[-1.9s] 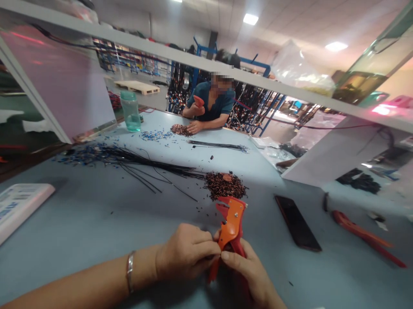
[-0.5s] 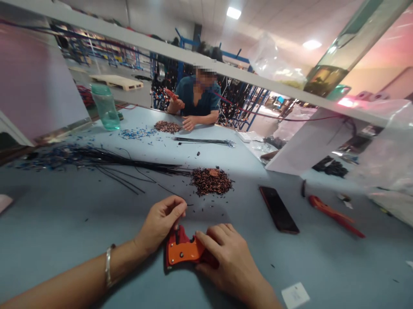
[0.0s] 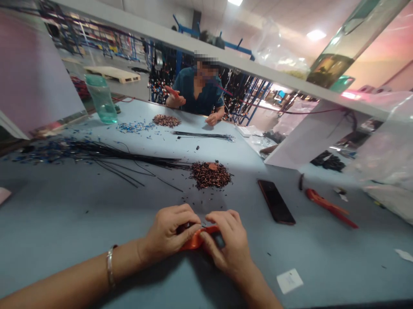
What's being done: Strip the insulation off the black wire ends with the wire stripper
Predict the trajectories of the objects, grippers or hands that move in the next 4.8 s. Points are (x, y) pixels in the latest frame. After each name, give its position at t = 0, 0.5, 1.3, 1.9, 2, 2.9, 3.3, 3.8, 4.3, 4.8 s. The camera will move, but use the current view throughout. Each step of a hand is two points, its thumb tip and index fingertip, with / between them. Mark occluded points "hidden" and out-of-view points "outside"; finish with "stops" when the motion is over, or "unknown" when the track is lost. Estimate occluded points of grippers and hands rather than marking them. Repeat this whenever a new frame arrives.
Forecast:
orange and red wire stripper: (197, 239) (197, 239) (197, 239) (197, 239) (197, 239) (232, 216) (199, 213) (208, 216) (206, 221) (207, 223)
short black wire: (203, 226) (207, 223) (209, 227) (206, 229) (204, 223) (182, 191) (180, 189) (187, 196) (186, 199) (186, 201)
left hand: (199, 224)/(201, 229) (196, 219)/(196, 228) (196, 235)/(211, 221) (195, 230)/(203, 229) (192, 223)/(199, 225) (177, 193)/(180, 195) (176, 190)/(180, 191) (182, 196)/(186, 198) (182, 201)/(185, 203) (181, 203)/(185, 206)
right hand: (205, 230)/(206, 222) (218, 225)/(214, 232) (210, 227)/(208, 237) (209, 229)/(211, 242) (213, 227)/(211, 232) (234, 238)/(220, 213) (205, 236)/(191, 214) (209, 243)/(193, 220) (206, 245)/(192, 225) (201, 243)/(197, 238)

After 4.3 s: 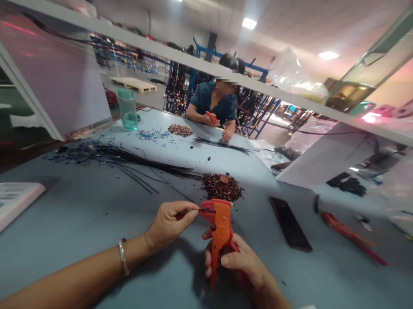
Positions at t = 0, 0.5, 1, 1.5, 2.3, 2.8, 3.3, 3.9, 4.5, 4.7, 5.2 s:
right hand: (221, 261)/(205, 237) (215, 259)/(210, 252) (213, 256)/(212, 255) (210, 252)/(212, 256) (210, 254)/(208, 248) (213, 251)/(210, 245) (213, 251)/(211, 251) (208, 247)/(210, 259) (207, 247)/(208, 253) (213, 247)/(209, 242) (215, 253)/(209, 242)

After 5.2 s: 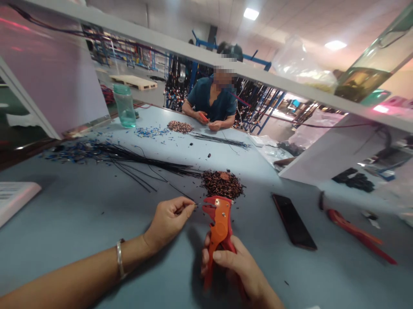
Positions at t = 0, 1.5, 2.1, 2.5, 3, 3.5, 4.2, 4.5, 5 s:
orange and red wire stripper: (220, 232) (210, 235) (211, 230) (207, 237) (205, 240) (205, 239) (207, 238) stops
left hand: (194, 205)/(196, 210) (213, 235)/(214, 238) (212, 233)/(212, 233) (213, 235)/(207, 236) (209, 227)/(205, 228) (208, 227)/(206, 228) (216, 232)/(211, 238) (216, 236)/(213, 240) (213, 238)/(212, 242)
right hand: (214, 254)/(207, 242) (221, 248)/(213, 237) (221, 241)/(217, 239) (218, 241)/(213, 230) (220, 239)/(214, 221) (222, 243)/(216, 223) (219, 249)/(213, 226) (222, 248)/(215, 240) (222, 248)/(216, 243)

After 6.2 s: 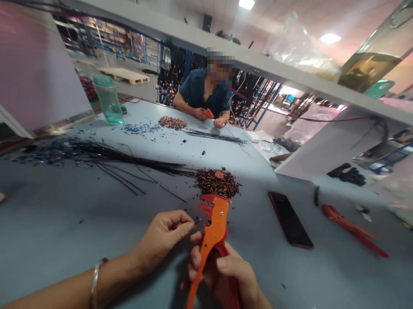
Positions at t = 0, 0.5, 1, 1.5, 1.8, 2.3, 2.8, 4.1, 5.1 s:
orange and red wire stripper: (216, 235) (218, 238) (197, 245) (200, 241) (200, 244) (200, 243) (200, 241) (235, 224) (211, 247)
short black wire: (195, 223) (196, 224) hidden hidden hidden hidden hidden (190, 212) hidden
left hand: (198, 224)/(191, 235) (198, 228)/(198, 234) (200, 232)/(197, 236) (204, 239)/(204, 245) (203, 244)/(199, 251) (204, 247)/(204, 252) (201, 247)/(203, 251) (191, 215)/(188, 215) (198, 226)/(205, 225)
right hand: (219, 265)/(197, 239) (211, 254)/(208, 228) (212, 259)/(206, 228) (212, 258)/(207, 228) (214, 253)/(207, 239) (215, 255)/(210, 252) (215, 246)/(212, 248) (231, 244)/(216, 226) (218, 282)/(188, 265)

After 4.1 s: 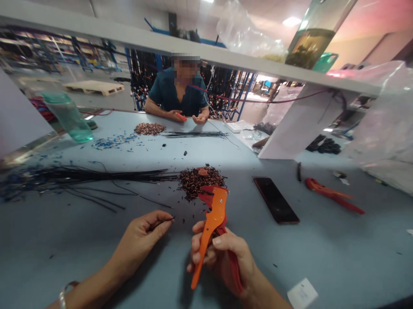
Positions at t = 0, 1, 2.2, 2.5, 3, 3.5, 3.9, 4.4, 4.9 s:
orange and red wire stripper: (216, 221) (193, 251) (192, 232) (195, 228) (191, 229) (186, 237) (183, 233) (174, 250) (173, 241)
short black wire: (172, 220) hidden (159, 244) (159, 235) hidden hidden hidden hidden hidden
left hand: (173, 223)/(172, 223) (174, 234)/(188, 230) (165, 225)/(177, 215) (153, 209)/(170, 212) (192, 249)/(194, 237) (192, 262)/(200, 253) (191, 253)/(196, 252) (182, 305)/(202, 268) (192, 281)/(199, 225)
right hand: (213, 244)/(197, 228) (201, 286)/(171, 277) (195, 263)/(191, 242) (201, 259)/(194, 238) (190, 257)/(192, 238) (192, 282)/(179, 242) (189, 270)/(176, 247) (190, 265)/(174, 252) (192, 261)/(196, 219)

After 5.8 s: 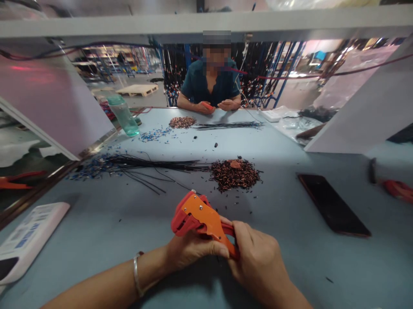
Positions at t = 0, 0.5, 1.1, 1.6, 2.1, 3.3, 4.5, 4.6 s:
orange and red wire stripper: (208, 221) (223, 207) (223, 207) (222, 210) (221, 212) (220, 213) (226, 205) (226, 206)
short black wire: hidden (216, 230) (210, 227) (205, 231) (205, 233) (205, 235) (207, 223) (208, 223)
left hand: (230, 255)/(233, 226) (214, 225)/(220, 220) (217, 214)/(216, 212) (217, 215)/(215, 213) (216, 216)/(211, 222) (216, 218)/(211, 222) (208, 210)/(213, 203) (209, 211)/(214, 207)
right hand: (232, 243)/(227, 235) (243, 232)/(244, 206) (243, 232)/(243, 206) (242, 240)/(236, 210) (241, 243)/(234, 216) (243, 246)/(233, 228) (246, 232)/(241, 205) (246, 232)/(241, 205)

